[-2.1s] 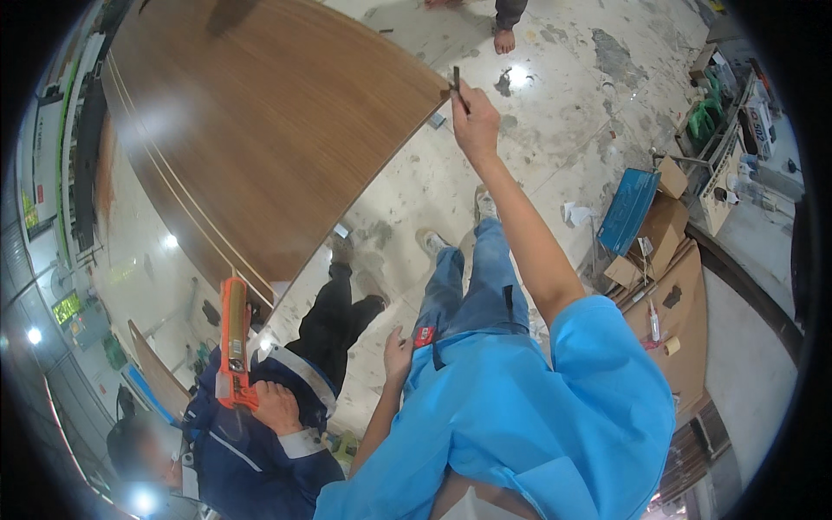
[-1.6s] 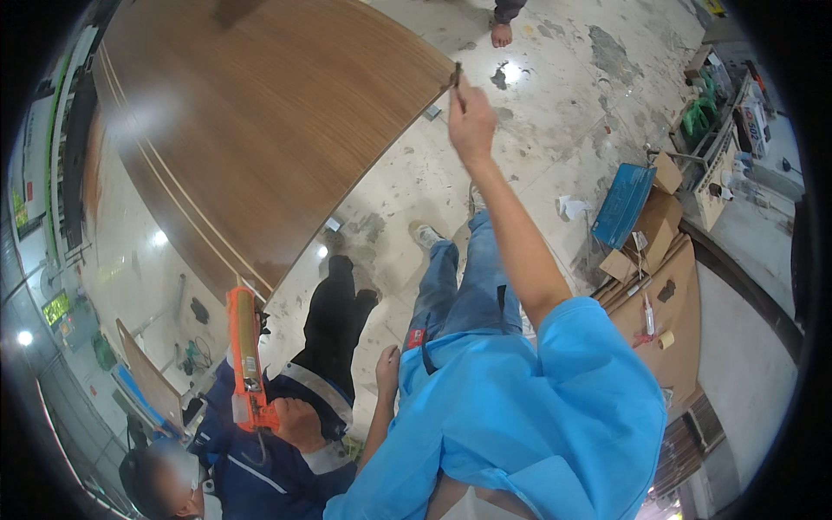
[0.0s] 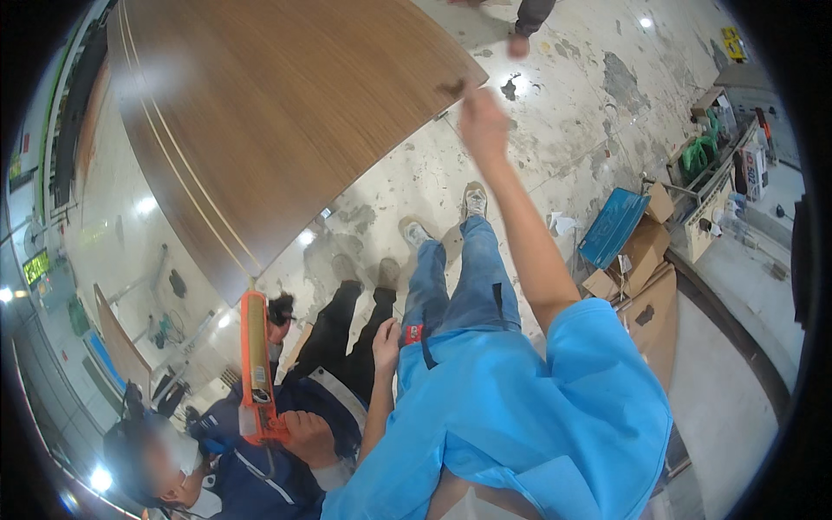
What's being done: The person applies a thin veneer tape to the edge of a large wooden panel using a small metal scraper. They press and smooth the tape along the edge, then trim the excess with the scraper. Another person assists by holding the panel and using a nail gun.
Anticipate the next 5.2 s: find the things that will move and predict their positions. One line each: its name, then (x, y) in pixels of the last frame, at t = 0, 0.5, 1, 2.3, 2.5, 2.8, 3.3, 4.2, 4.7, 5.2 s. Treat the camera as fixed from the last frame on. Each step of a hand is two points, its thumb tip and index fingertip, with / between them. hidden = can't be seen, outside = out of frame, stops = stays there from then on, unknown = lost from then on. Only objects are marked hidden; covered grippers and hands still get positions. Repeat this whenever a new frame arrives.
small metal scraper blade: (467, 88) (463, 91) (393, 145) (429, 123) (350, 184) (391, 151) (359, 187) (323, 207) (315, 217) (245, 289)
left hand: (396, 325)/(397, 321) (396, 326)/(396, 321) (400, 326)/(401, 322) (321, 356)/(324, 353) (314, 351)/(318, 349) (302, 323)/(308, 316) (267, 336)/(271, 333) (281, 341)/(285, 338) (260, 345)/(266, 341) (258, 352)/(263, 349)
right hand: (464, 99)/(463, 78) (457, 112)/(457, 88) (401, 158)/(387, 137) (425, 146)/(428, 122) (353, 203)/(345, 182) (389, 175)/(387, 151) (357, 205)/(355, 184) (329, 220)/(319, 204) (316, 229)/(312, 213) (260, 296)/(241, 288)

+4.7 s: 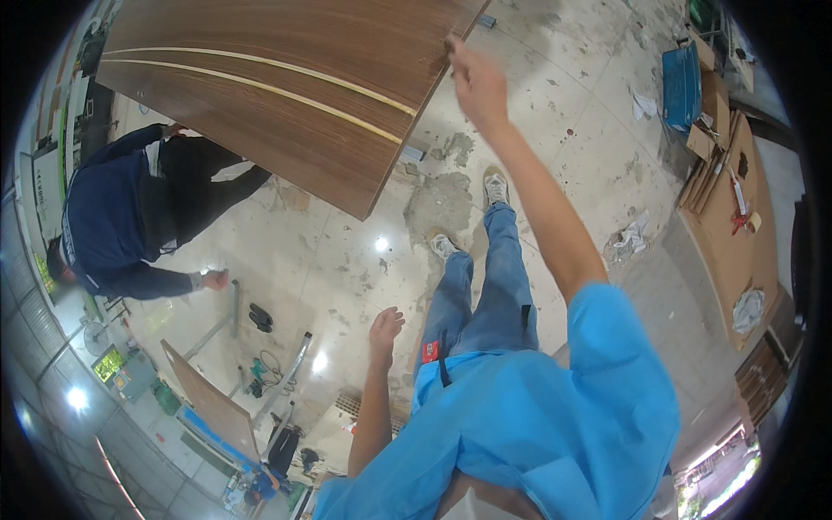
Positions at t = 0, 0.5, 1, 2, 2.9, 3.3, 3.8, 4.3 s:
small metal scraper blade: (451, 44) (367, 188) (393, 154) (509, 192) (506, 213) (536, 204) (540, 169) (581, 159)
left hand: (390, 312)/(395, 309) (386, 329)/(390, 326) (396, 320)/(400, 316) (414, 178)/(385, 147) (431, 182)/(408, 151) (481, 262)/(463, 243) (447, 222)/(462, 202) (452, 221)/(456, 211)
right hand: (454, 63)/(448, 36) (390, 199)/(363, 181) (403, 180)/(382, 156) (511, 205)/(506, 182) (510, 224)/(505, 206) (538, 216)/(536, 201) (539, 185)/(534, 171) (578, 173)/(570, 172)

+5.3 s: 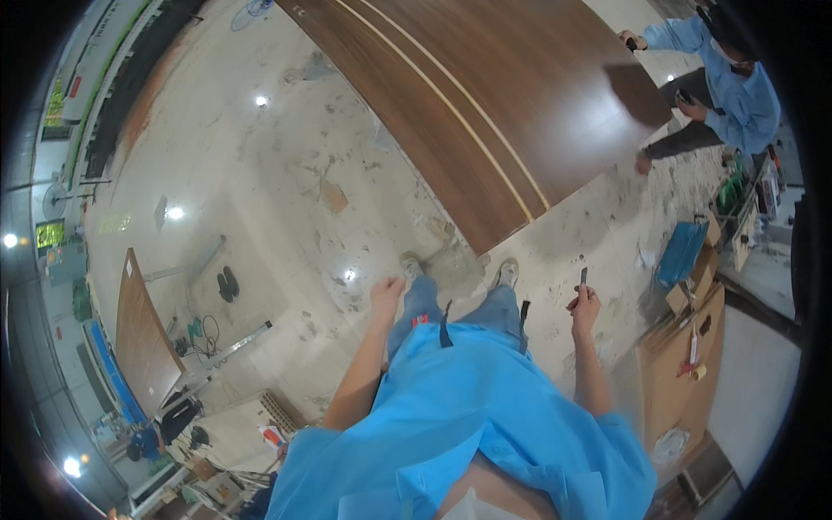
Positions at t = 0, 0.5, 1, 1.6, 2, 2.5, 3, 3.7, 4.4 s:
small metal scraper blade: (582, 279) (476, 194) (292, 52) (349, 53) (301, 124) (223, 123) (173, 144) (148, 137) (159, 128)
left hand: (401, 277)/(400, 279) (303, 176)/(333, 175) (273, 98)/(302, 97) (270, 64)/(286, 81) (258, 107)/(269, 110) (206, 124)/(215, 127) (170, 144)/(174, 146) (149, 133)/(153, 134) (152, 122)/(155, 126)
right hand: (581, 278)/(572, 282) (471, 210)/(463, 207) (292, 61)/(294, 64) (336, 58)/(341, 60) (289, 125)/(306, 124) (213, 130)/(216, 130) (166, 153)/(171, 149) (143, 140)/(145, 143) (154, 132)/(159, 131)

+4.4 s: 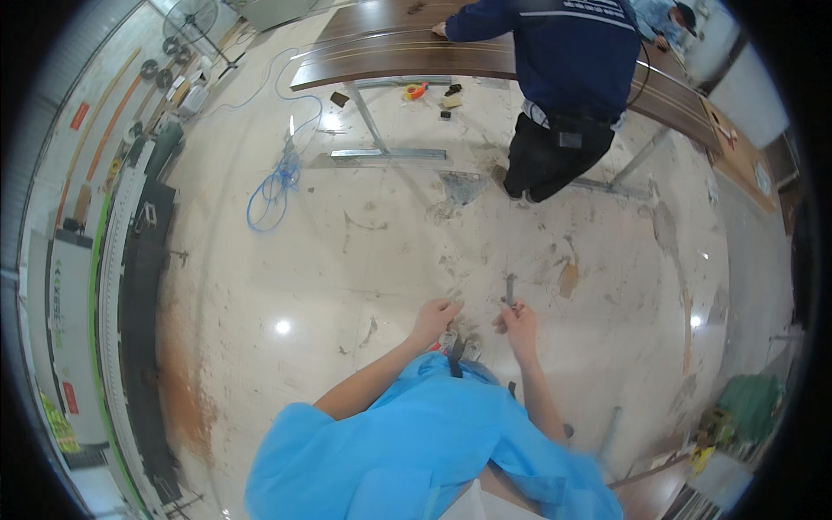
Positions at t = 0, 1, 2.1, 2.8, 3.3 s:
small metal scraper blade: (510, 290) (315, 217) (305, 82) (307, 52) (319, 81)
left hand: (460, 307)/(456, 315) (305, 235)/(311, 237) (242, 183)/(243, 189) (290, 62)/(294, 61) (310, 67)/(315, 75)
right hand: (505, 303)/(501, 302) (318, 223)/(321, 228) (302, 86)/(305, 89) (301, 57)/(303, 59) (310, 80)/(313, 84)

